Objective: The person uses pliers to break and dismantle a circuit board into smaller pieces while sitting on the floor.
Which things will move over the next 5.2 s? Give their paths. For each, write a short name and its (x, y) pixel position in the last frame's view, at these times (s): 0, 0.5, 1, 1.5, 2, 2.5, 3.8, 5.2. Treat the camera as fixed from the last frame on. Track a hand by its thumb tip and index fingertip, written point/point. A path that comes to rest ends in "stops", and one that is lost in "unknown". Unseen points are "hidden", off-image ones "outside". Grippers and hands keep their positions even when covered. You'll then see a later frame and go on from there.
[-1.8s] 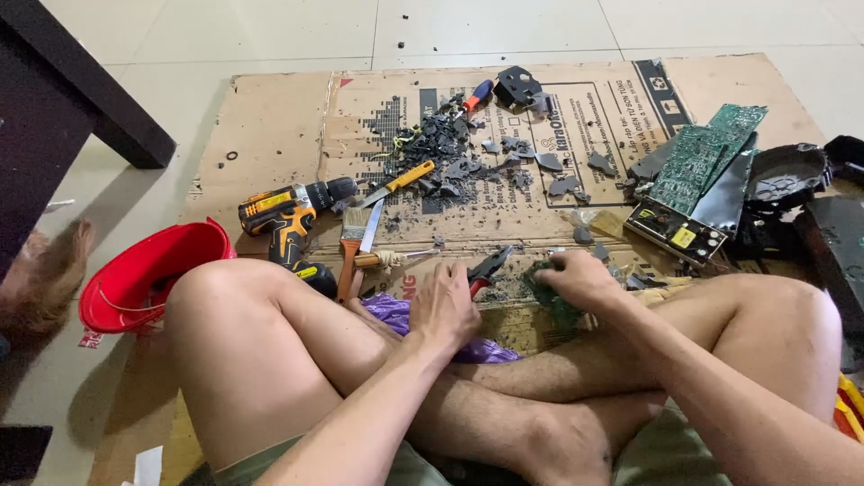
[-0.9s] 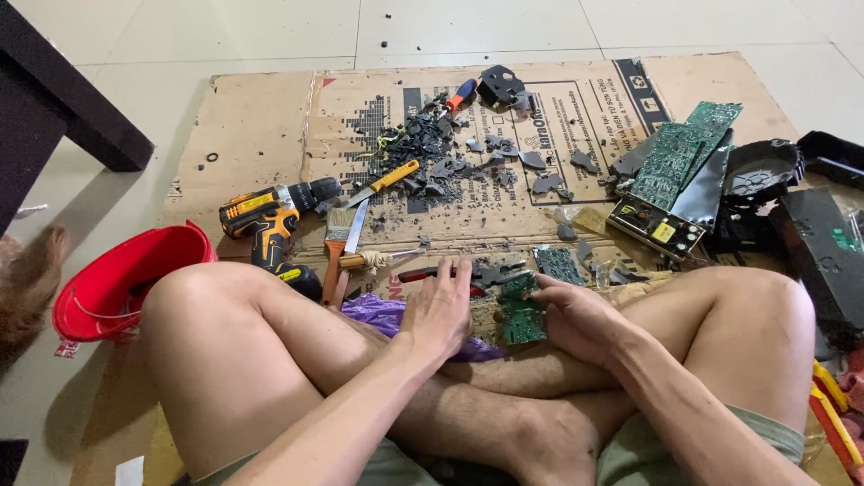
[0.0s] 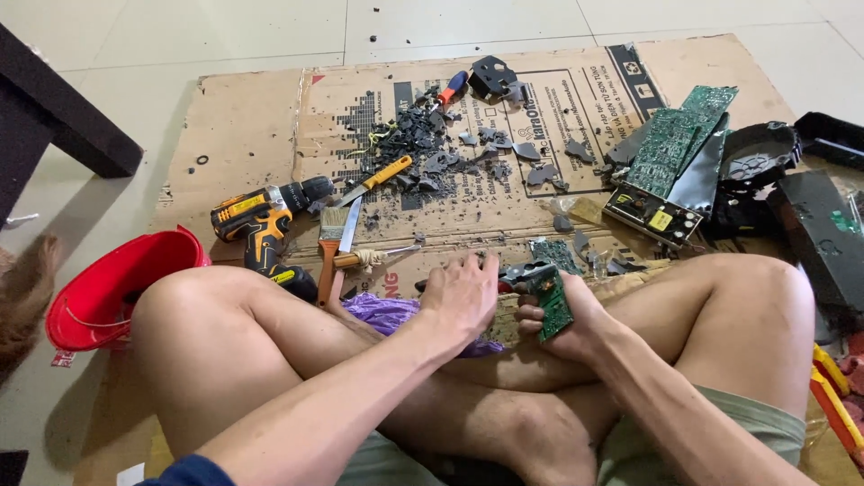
red and black pliers: (502, 281) (522, 280) (515, 290) (509, 290) (518, 293) (502, 307) (467, 277) (443, 273)
small green circuit board: (553, 305) (557, 297) (549, 276) (542, 271) (544, 267) (539, 265) (571, 253) (553, 250)
left hand: (485, 283)/(487, 269) (499, 315)/(498, 298) (530, 317)/(515, 312) (512, 322)/(506, 318) (526, 325)/(518, 324) (520, 315)/(525, 331) (472, 309)/(468, 308) (436, 288)/(425, 279)
right hand: (546, 267)/(528, 285) (568, 266)/(542, 280) (568, 244)/(565, 251) (551, 251)/(535, 273) (560, 246)/(552, 258) (556, 244)/(550, 266) (573, 212)/(551, 245) (544, 237)/(553, 227)

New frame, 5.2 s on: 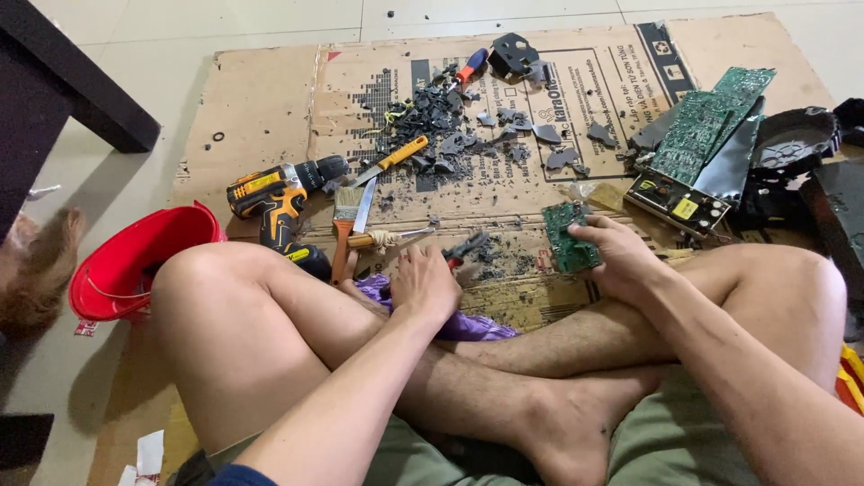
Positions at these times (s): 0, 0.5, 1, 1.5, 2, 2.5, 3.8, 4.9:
red and black pliers: (456, 257) (456, 250) (463, 270) (464, 264) (463, 273) (429, 275) stops
small green circuit board: (570, 236) (547, 264) (549, 269) (578, 252) (543, 275) (548, 282) (532, 295) (507, 280)
left hand: (447, 272)/(436, 262) (449, 280)/(439, 260) (447, 289)/(442, 274) (449, 282)/(446, 271) (452, 288)/(447, 274) (388, 249)/(388, 244) (514, 287)/(519, 286) (501, 294)/(497, 298)
right hand: (562, 222)/(571, 212) (545, 255)/(547, 239) (539, 249)/(535, 245) (565, 228)/(559, 243) (531, 256)/(529, 253) (541, 256)/(536, 261) (514, 282)/(518, 284) (502, 301)/(520, 300)

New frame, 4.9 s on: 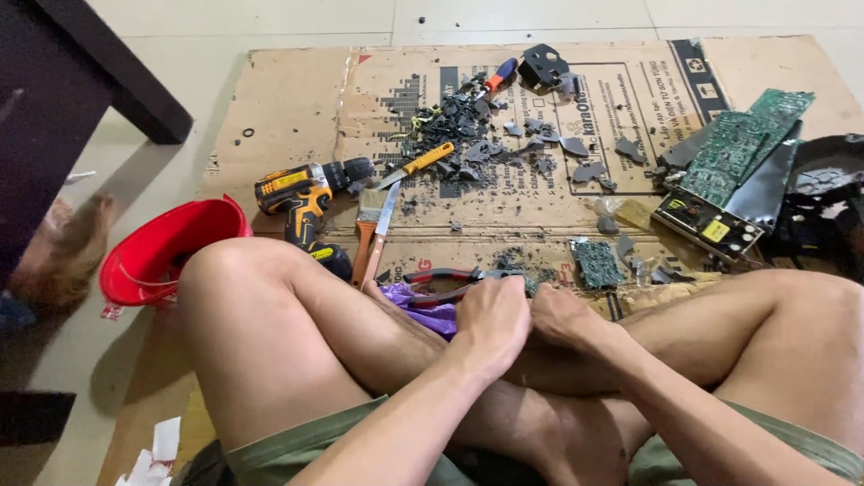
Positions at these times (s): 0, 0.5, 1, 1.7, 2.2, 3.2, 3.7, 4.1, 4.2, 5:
red and black pliers: (450, 282) (450, 282) (450, 282) (450, 282) (450, 282) (484, 278) (530, 261) (553, 283) (556, 286) (565, 314)
small green circuit board: (529, 289) (525, 299) (545, 284) (532, 283) (530, 295) (583, 284) (591, 287) (589, 287) (587, 287) (597, 270)
wooden-handled screwdriver: hidden hidden (522, 275) hidden hidden (419, 184) stops
left hand: (526, 302)/(521, 306) (501, 291)/(508, 299) (511, 283)/(523, 282) (514, 288)/(524, 291) (513, 292)/(522, 293) (459, 293)/(459, 281) (513, 289)/(511, 284) (535, 322)/(533, 320) (537, 325)/(537, 322) (578, 303)/(590, 324)
right hand: (523, 309)/(541, 310) (521, 311)/(532, 308) (537, 295)/(543, 298) (530, 298)/(541, 305) (529, 311)/(541, 303) (606, 243)/(561, 263) (607, 253)/(582, 252) (604, 250)/(595, 261) (603, 248)/(594, 259) (620, 245)/(605, 243)

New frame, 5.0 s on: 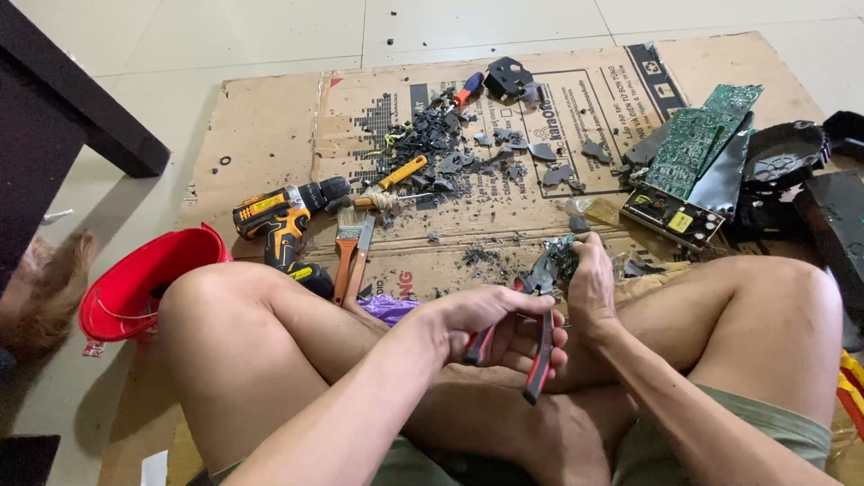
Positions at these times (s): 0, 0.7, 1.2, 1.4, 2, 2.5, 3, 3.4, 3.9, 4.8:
red and black pliers: (527, 313) (514, 289) (513, 295) (518, 289) (526, 302) (511, 287) (468, 285) (471, 293) (474, 304) (497, 286)
small green circuit board: (566, 267) (540, 271) (545, 270) (545, 263) (540, 267) (539, 271) (535, 293) (553, 307) (576, 327) (565, 256)
left hand: (545, 301)/(557, 321) (533, 297)/(522, 309) (522, 311)/(511, 307) (521, 317)/(518, 316) (547, 304)/(545, 317) (522, 320)/(517, 326) (445, 283)/(452, 282) (446, 281)/(454, 278) (457, 286)/(463, 282) (465, 284)/(483, 274)
right hand: (584, 242)/(572, 241) (546, 242)/(535, 249) (559, 237)/(541, 257) (554, 236)/(548, 237) (550, 241)/(539, 268) (547, 246)/(531, 265) (531, 258)/(514, 303) (531, 275)/(542, 326) (537, 285)/(552, 349) (572, 223)/(558, 249)

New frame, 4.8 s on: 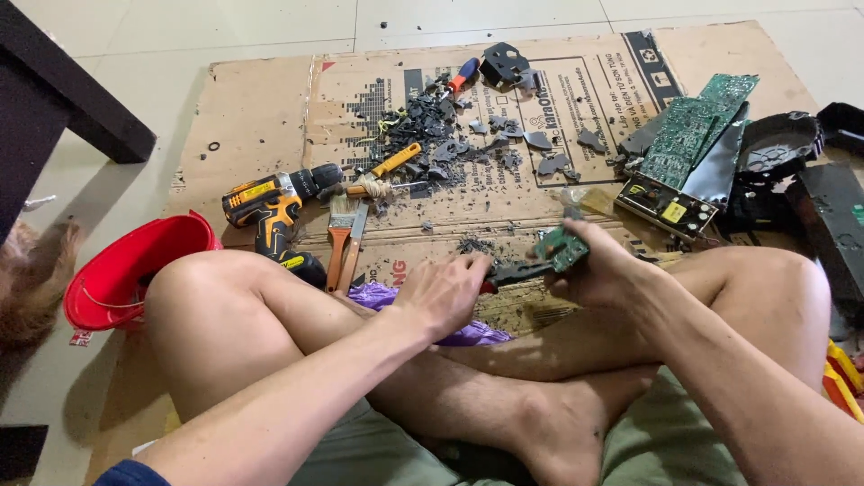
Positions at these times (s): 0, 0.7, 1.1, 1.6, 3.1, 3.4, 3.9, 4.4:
red and black pliers: (494, 277) (506, 282) (519, 279) (473, 268) (476, 264) (505, 284) (513, 291) (521, 295)
small green circuit board: (562, 248) (583, 237) (596, 244) (572, 258) (581, 259) stops
left hand: (462, 276)/(479, 266) (491, 319)/(494, 310) (499, 312)/(501, 312) (456, 291)/(455, 274) (453, 281)/(455, 272) (478, 315)/(486, 280) (481, 317)/(492, 282) (501, 305)/(499, 308)
right hand: (569, 215)/(555, 241) (620, 198)/(624, 206) (627, 199)/(613, 228) (603, 224)/(579, 245) (622, 234)/(571, 247) (623, 237)/(581, 247) (619, 231)/(583, 244) (622, 228)/(582, 244)

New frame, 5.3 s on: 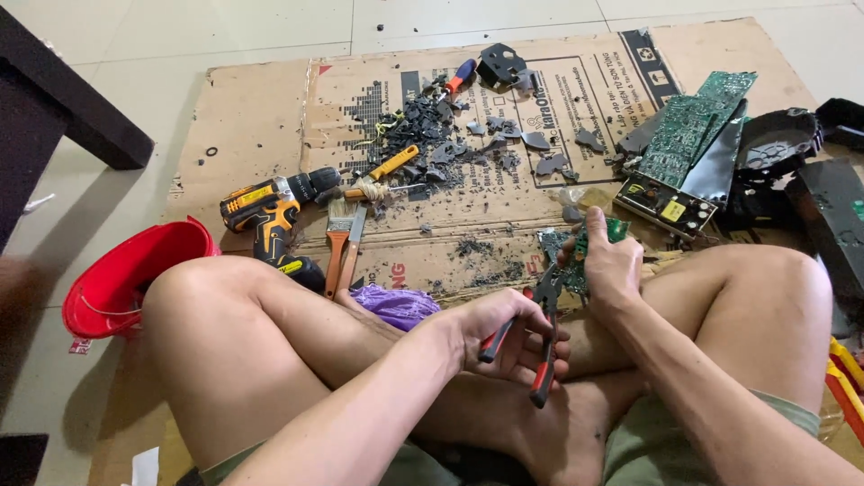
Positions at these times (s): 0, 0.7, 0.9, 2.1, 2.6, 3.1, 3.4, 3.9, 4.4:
red and black pliers: (535, 321) (516, 282) (508, 281) (540, 286) (553, 291) (555, 323) (552, 325) (542, 313) (489, 253)
small green circuit board: (591, 251) (582, 265) (579, 265) (606, 246) (615, 247) (604, 254) (593, 253) (574, 238) (558, 218)
left hand: (541, 325)/(557, 332) (488, 284)/(491, 275) (482, 277)/(489, 269) (533, 324)/(523, 320) (555, 329)/(550, 332) (572, 314)/(581, 328) (571, 311)/(581, 323) (557, 300)/(565, 308) (506, 276)/(498, 284)
right hand: (600, 206)/(577, 234) (572, 224)/(562, 251) (583, 222)/(565, 249) (595, 220)/(599, 228) (620, 208)/(608, 225) (639, 213)/(606, 236) (618, 215)/(585, 244) (594, 202)/(562, 242) (615, 190)/(565, 204)

